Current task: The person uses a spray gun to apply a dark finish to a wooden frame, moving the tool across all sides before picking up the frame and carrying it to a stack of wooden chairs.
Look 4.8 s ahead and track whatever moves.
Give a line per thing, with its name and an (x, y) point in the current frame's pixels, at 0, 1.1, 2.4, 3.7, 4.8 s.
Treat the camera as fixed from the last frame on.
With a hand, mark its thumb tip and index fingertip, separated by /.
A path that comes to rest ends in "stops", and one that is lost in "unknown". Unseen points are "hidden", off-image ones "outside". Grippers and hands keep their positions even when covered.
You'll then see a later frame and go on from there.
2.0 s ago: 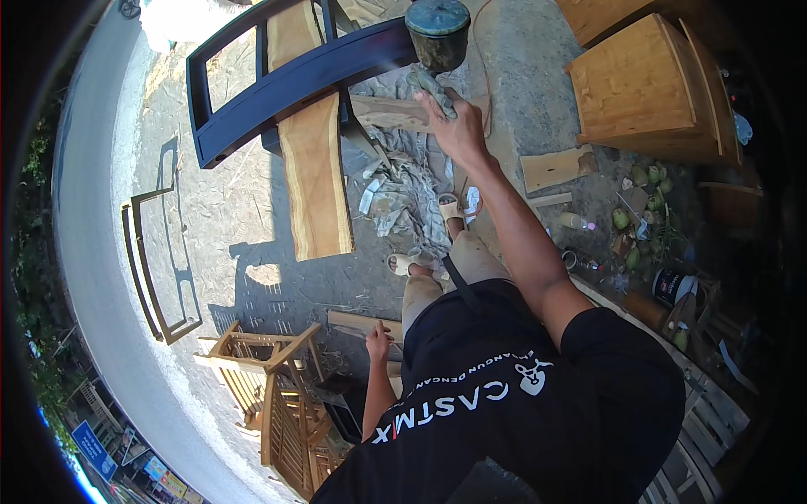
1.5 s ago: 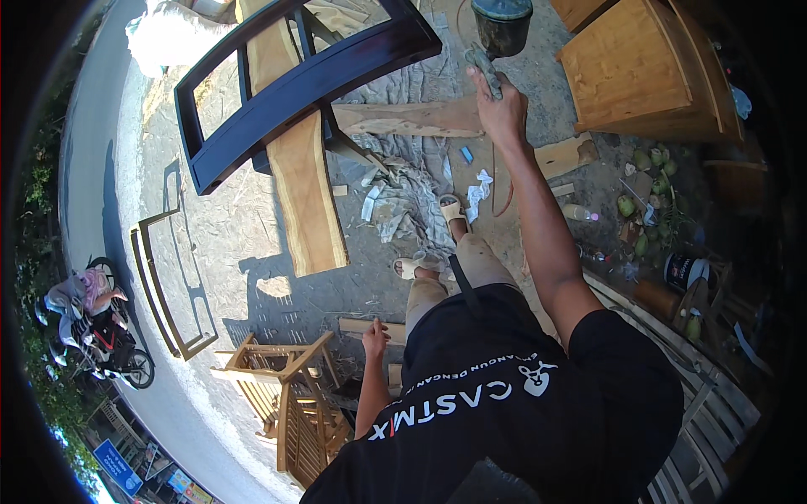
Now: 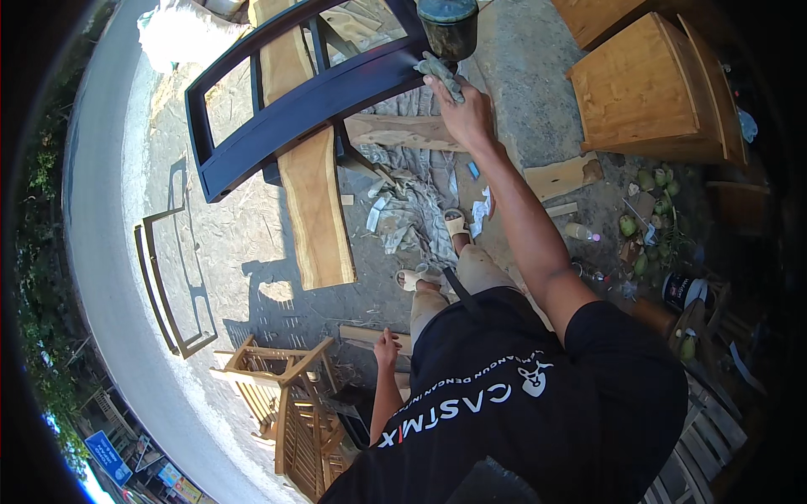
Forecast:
spray gun with paint cup: (444, 53) outside outside (237, 42) (420, 51)
left hand: (387, 326)/(397, 337) (394, 293)/(402, 309) (395, 294)/(399, 304) (403, 303)/(410, 313) (405, 287)/(412, 291)
right hand: (429, 82)/(442, 84) outside/(452, 4) (400, 19)/(428, 26) (233, 64)/(257, 60) (411, 80)/(409, 82)

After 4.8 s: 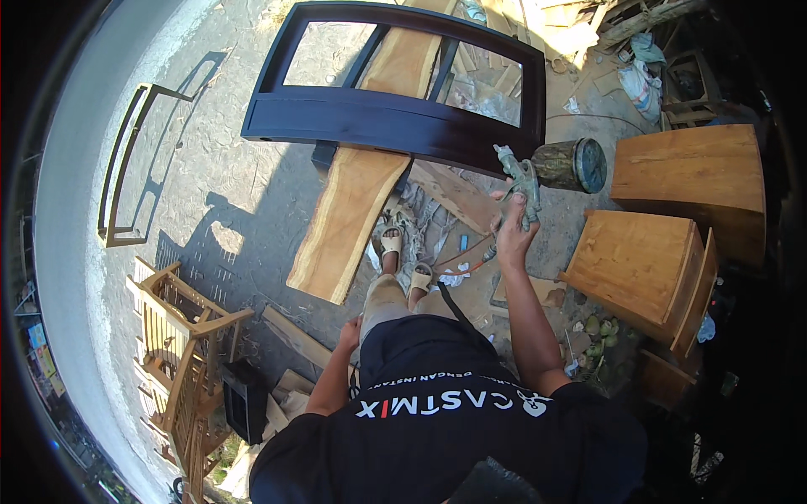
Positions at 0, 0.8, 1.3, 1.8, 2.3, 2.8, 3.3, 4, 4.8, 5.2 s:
spray gun with paint cup: (540, 171) (534, 317) (514, 332) (501, 319) (529, 288) (541, 287) (545, 285) (549, 277) stops
left hand: (361, 316)/(363, 322) (380, 311)/(375, 293) (355, 319)/(363, 295) (366, 325)/(371, 308) (370, 328)/(370, 315) (375, 338)/(373, 320) (378, 334)/(374, 319) (381, 334)/(376, 319) (496, 372)/(492, 370) outside
right hand: (519, 190)/(509, 182) (494, 303)/(490, 302) (486, 320)/(487, 320) (477, 307)/(478, 307) (508, 287)/(508, 289) (522, 286)/(521, 286) (528, 282)/(526, 282) (535, 276)/(536, 276) (427, 379)/(423, 385) (488, 376)/(486, 379)

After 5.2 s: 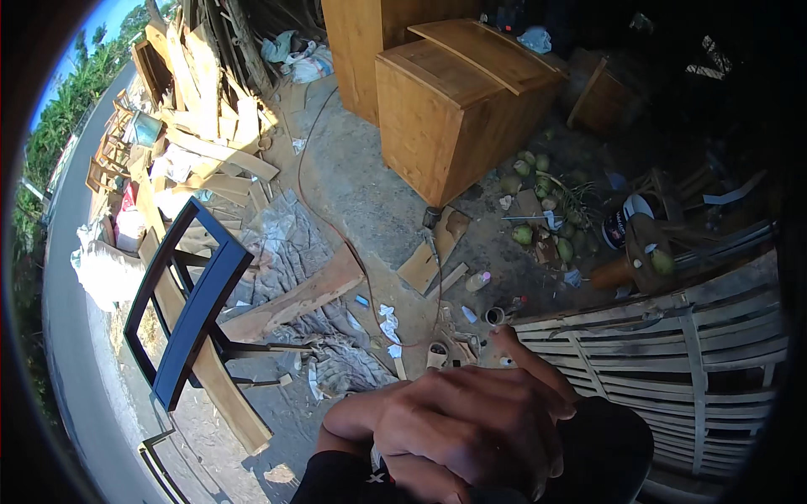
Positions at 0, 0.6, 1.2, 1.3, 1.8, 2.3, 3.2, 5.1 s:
dark-stained wooden frame: (192, 309) (192, 309) (192, 309) (192, 309) (192, 309) (192, 309) (201, 331) (206, 483)
right hand: (487, 335)/(493, 337) (419, 379)/(427, 375) (367, 374)/(377, 378) (375, 371)/(385, 376) (357, 287)/(358, 284) (236, 188)/(257, 198) (226, 189)/(241, 212) (116, 347)/(141, 352)

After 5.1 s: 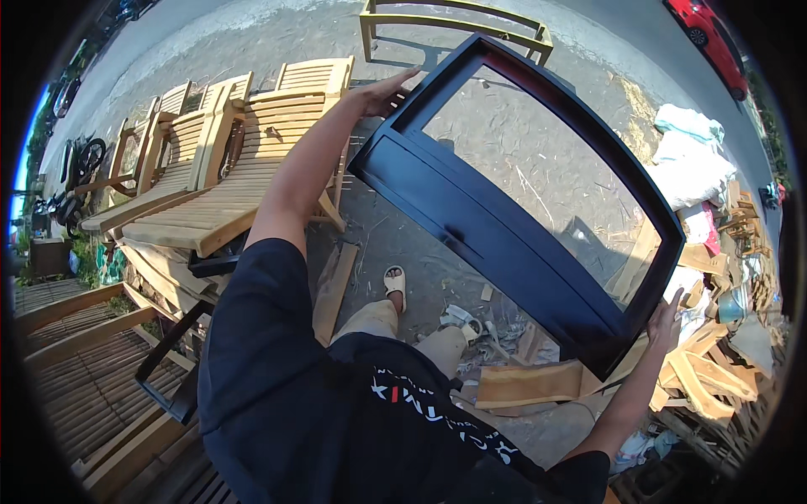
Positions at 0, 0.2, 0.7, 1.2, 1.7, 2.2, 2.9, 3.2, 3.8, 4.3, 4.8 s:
dark-stained wooden frame: (504, 220) (469, 160) (426, 64) (375, 38) (340, 38) (320, 59) (295, 88) (294, 95) (282, 97) (271, 93) (284, 85)
left hand: (422, 70)/(417, 102) (357, 44)/(364, 79) (273, 66)/(292, 87) (253, 100)/(283, 108) (299, 144)/(322, 138) (380, 152)/(381, 142) (375, 137)/(377, 134) (377, 133)/(379, 130) (374, 130)/(372, 128) (375, 132)/(376, 128) (371, 137)/(387, 139)
right hand: (682, 290)/(651, 286) (678, 198)/(645, 206) (560, 1)/(544, 23) outside outside (221, 54)/(241, 58) (196, 118)/(211, 117) (195, 132)/(208, 131) (198, 138)/(211, 136) (194, 129)/(204, 129) (296, 4)/(310, 0)

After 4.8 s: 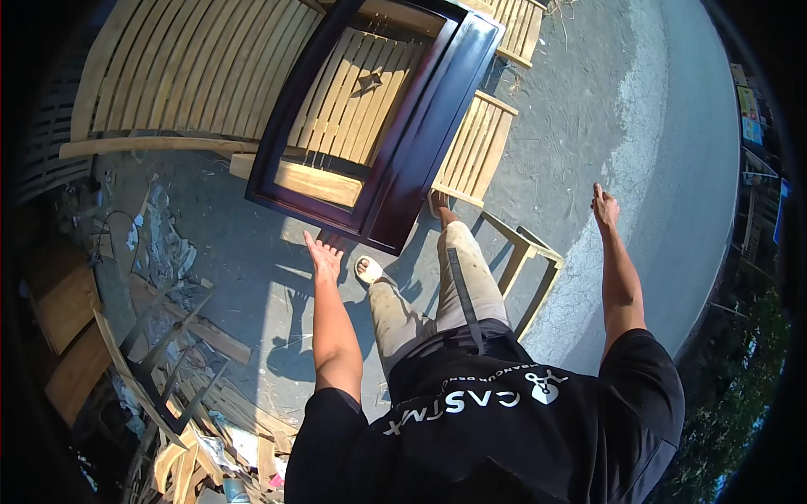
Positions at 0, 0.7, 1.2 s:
left hand: (302, 231)/(321, 236) (333, 329)/(327, 327) (360, 353)/(353, 348)
right hand: (595, 182)/(594, 201) (478, 339)/(478, 344) (476, 371)/(472, 373)

